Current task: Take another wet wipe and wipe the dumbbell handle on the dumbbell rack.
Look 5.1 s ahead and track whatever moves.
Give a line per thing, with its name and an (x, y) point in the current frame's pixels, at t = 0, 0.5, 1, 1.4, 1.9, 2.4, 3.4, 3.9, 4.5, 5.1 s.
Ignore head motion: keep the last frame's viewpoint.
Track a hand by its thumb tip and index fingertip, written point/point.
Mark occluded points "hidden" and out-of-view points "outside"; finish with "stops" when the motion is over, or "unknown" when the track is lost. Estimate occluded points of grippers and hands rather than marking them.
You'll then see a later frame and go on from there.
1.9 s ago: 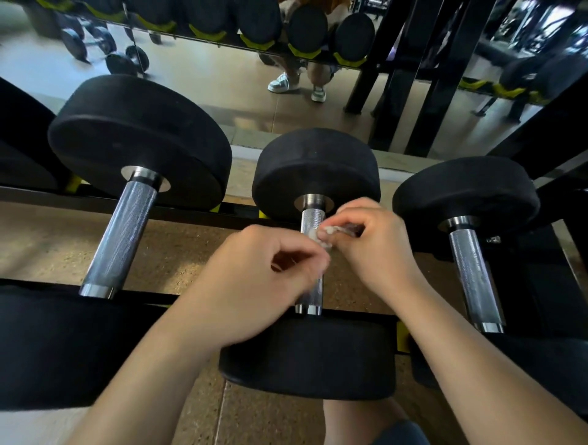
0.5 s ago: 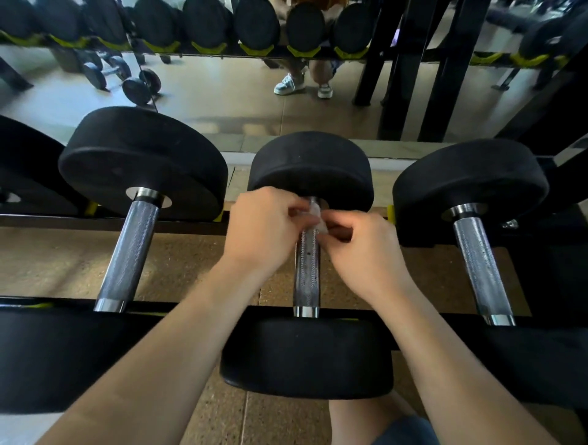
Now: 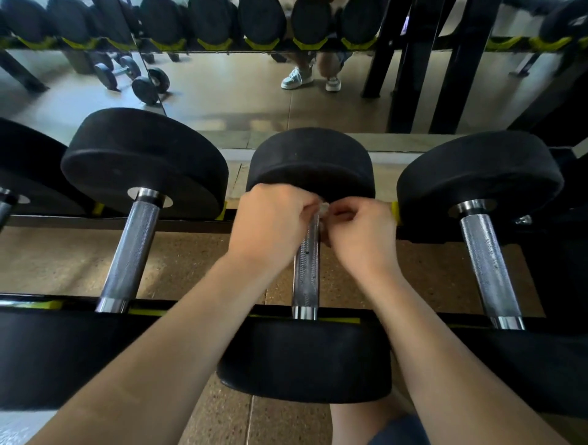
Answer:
small crumpled wet wipe: (322, 210) (307, 269) (315, 257) (307, 274) (285, 257) (292, 287) (307, 239) (305, 235) (312, 201) (310, 204)
left hand: (318, 199)/(324, 205) (304, 270)/(302, 266) (294, 262)/(314, 256) (317, 342)/(260, 323) (295, 344)/(236, 347) (285, 333)/(239, 344) (311, 248)/(311, 230) (325, 262)/(320, 221) (320, 204)/(324, 202) (313, 205)/(316, 195)
right hand: (326, 208)/(318, 210) (305, 268)/(306, 269) (285, 276)/(285, 252) (303, 272)/(297, 268) (285, 249)/(278, 250) (303, 274)/(286, 282) (304, 236)/(303, 234) (310, 230)/(307, 228) (310, 214)/(299, 206) (319, 210)/(302, 192)

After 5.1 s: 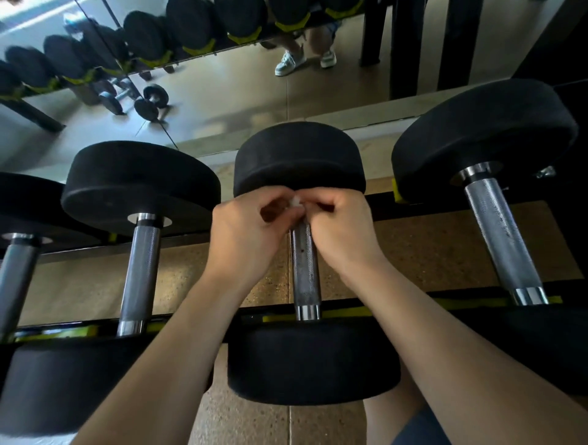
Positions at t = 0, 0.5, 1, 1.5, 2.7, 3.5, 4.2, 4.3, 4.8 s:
small crumpled wet wipe: (296, 201) (314, 290) (312, 287) (320, 296) hidden (298, 267) (299, 236) (296, 260) (292, 270)
left hand: (298, 202)/(300, 191) (307, 301)/(310, 292) (311, 290)/(318, 285) (324, 308)/(327, 296) (297, 274)/(302, 266) (283, 339)/(251, 330) (270, 352)/(230, 342) (271, 350)/(230, 340) (256, 372)/(235, 315)
right hand: (307, 205)/(287, 190) (309, 247)/(280, 243) (328, 292)/(325, 280) (325, 289)/(332, 290) (290, 280)/(276, 243) (304, 254)/(290, 256) (295, 232)/(291, 235) (290, 254)/(286, 254) (289, 293)/(275, 308)

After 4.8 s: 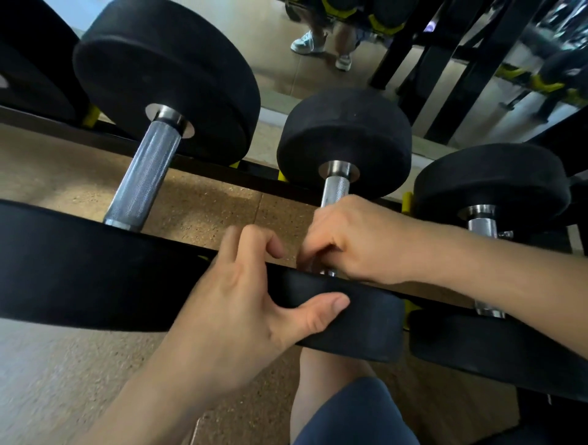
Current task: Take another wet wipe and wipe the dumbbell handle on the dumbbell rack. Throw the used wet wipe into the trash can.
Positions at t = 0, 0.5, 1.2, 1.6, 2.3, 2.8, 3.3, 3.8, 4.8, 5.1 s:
small crumpled wet wipe: (324, 235) (316, 243) (345, 263) hidden hidden hidden hidden hidden hidden hidden
left hand: (343, 309)/(284, 255) (368, 300)/(277, 271) (370, 307)/(296, 251) unknown
right hand: (315, 255)/(298, 264) (328, 245)/(318, 243) (335, 274)/(342, 263) unknown

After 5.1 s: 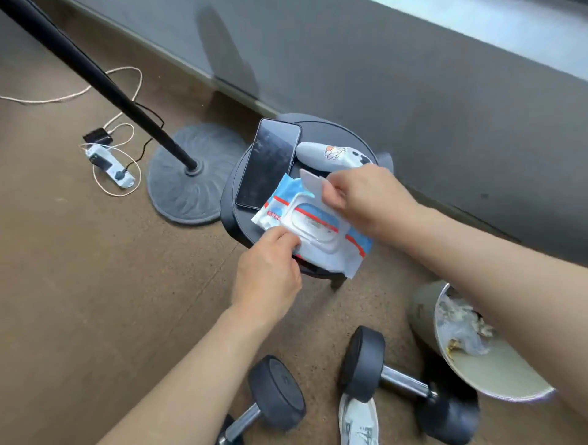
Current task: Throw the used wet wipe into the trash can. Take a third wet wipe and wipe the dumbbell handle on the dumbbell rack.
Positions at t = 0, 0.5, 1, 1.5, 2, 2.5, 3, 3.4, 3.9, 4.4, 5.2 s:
white wet wipe: hidden hidden hidden hidden hidden (276, 175) (299, 250) (310, 249) hidden hidden hidden
blue and white wet wipe pack: (312, 226) (314, 234) (319, 238) (305, 236) (315, 235) (315, 238) (300, 227) (304, 225) (304, 225) (304, 225) hidden
left hand: (287, 261)/(296, 252) (347, 241)/(318, 234) (303, 217)/(300, 225) (281, 202)/(282, 208) (306, 223)/(313, 204) (297, 177)/(292, 180) (307, 259)/(309, 256) (331, 246)/(317, 232) unknown
right hand: (323, 183)/(344, 203) (356, 215)/(347, 211) (348, 217)/(352, 226) (311, 217)/(313, 226) (311, 209)/(322, 214) (339, 212)/(351, 181) (332, 240)/(318, 234) (366, 207)/(319, 242) unknown

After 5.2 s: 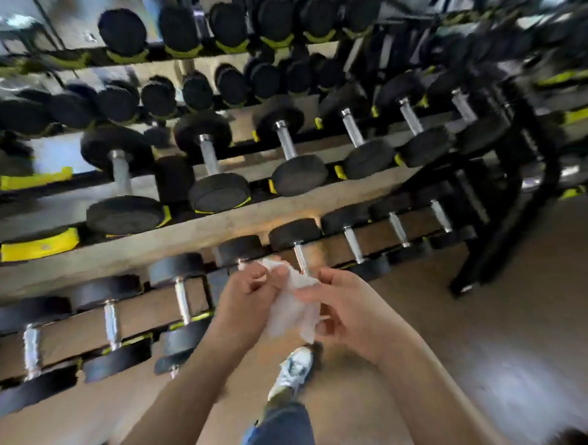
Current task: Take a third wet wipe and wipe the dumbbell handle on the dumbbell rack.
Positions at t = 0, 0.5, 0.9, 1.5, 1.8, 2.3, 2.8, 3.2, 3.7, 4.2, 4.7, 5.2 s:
white wet wipe: (289, 301) (410, 213) (422, 202) (393, 248) (384, 242) (364, 241) (364, 255) (358, 243) (357, 251) (352, 230) (361, 233) (358, 237)
left hand: (286, 265)/(285, 291) (396, 202)/(401, 209) (405, 195)/(409, 203) (377, 243)/(376, 238) (376, 245)/(380, 240) (358, 254)/(360, 255) (383, 263)/(351, 252) (380, 258)/(356, 247) (357, 253)/(358, 251) (353, 237)/(351, 237) (354, 228)/(352, 229) (363, 236)/(357, 234)
right hand: (294, 294)/(301, 297) (417, 214)/(417, 219) (432, 192)/(428, 193) (398, 250)/(403, 254) (379, 236)/(377, 239) (360, 243)/(356, 243) (362, 259)/(359, 262) (358, 244)/(355, 247) (363, 246)/(357, 252) (355, 239)/(347, 230) (362, 233)/(360, 238) (359, 233)/(355, 236)

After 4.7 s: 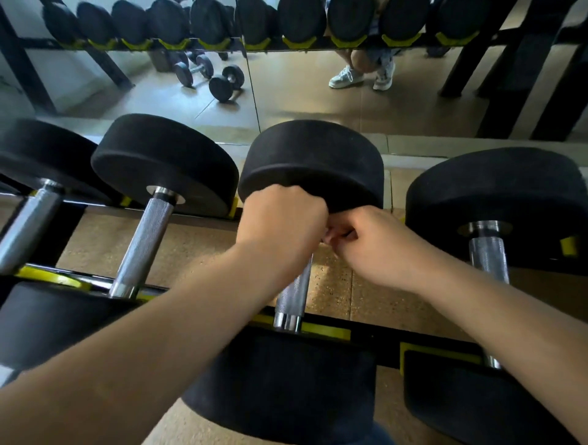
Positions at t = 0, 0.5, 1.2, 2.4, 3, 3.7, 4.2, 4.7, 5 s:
white wet wipe: (328, 235) (314, 242) (325, 243) (286, 291) (270, 287) (291, 303) (311, 268) (270, 300) (279, 245)
left hand: (309, 207)/(308, 213) (322, 242)/(322, 237) (339, 228)/(328, 220) (294, 373)/(244, 268) (344, 369)/(333, 344) (288, 351)/(289, 304) (276, 349)/(254, 289) (279, 344)/(265, 282) (282, 266)/(280, 270)
right hand: (333, 236)/(316, 247) (319, 230)/(304, 233) (333, 248)/(318, 226) (285, 275)/(272, 283) (279, 285)/(278, 285) (305, 302)/(302, 303) (323, 265)/(315, 266) (292, 300)/(283, 307) (276, 231)/(282, 233)

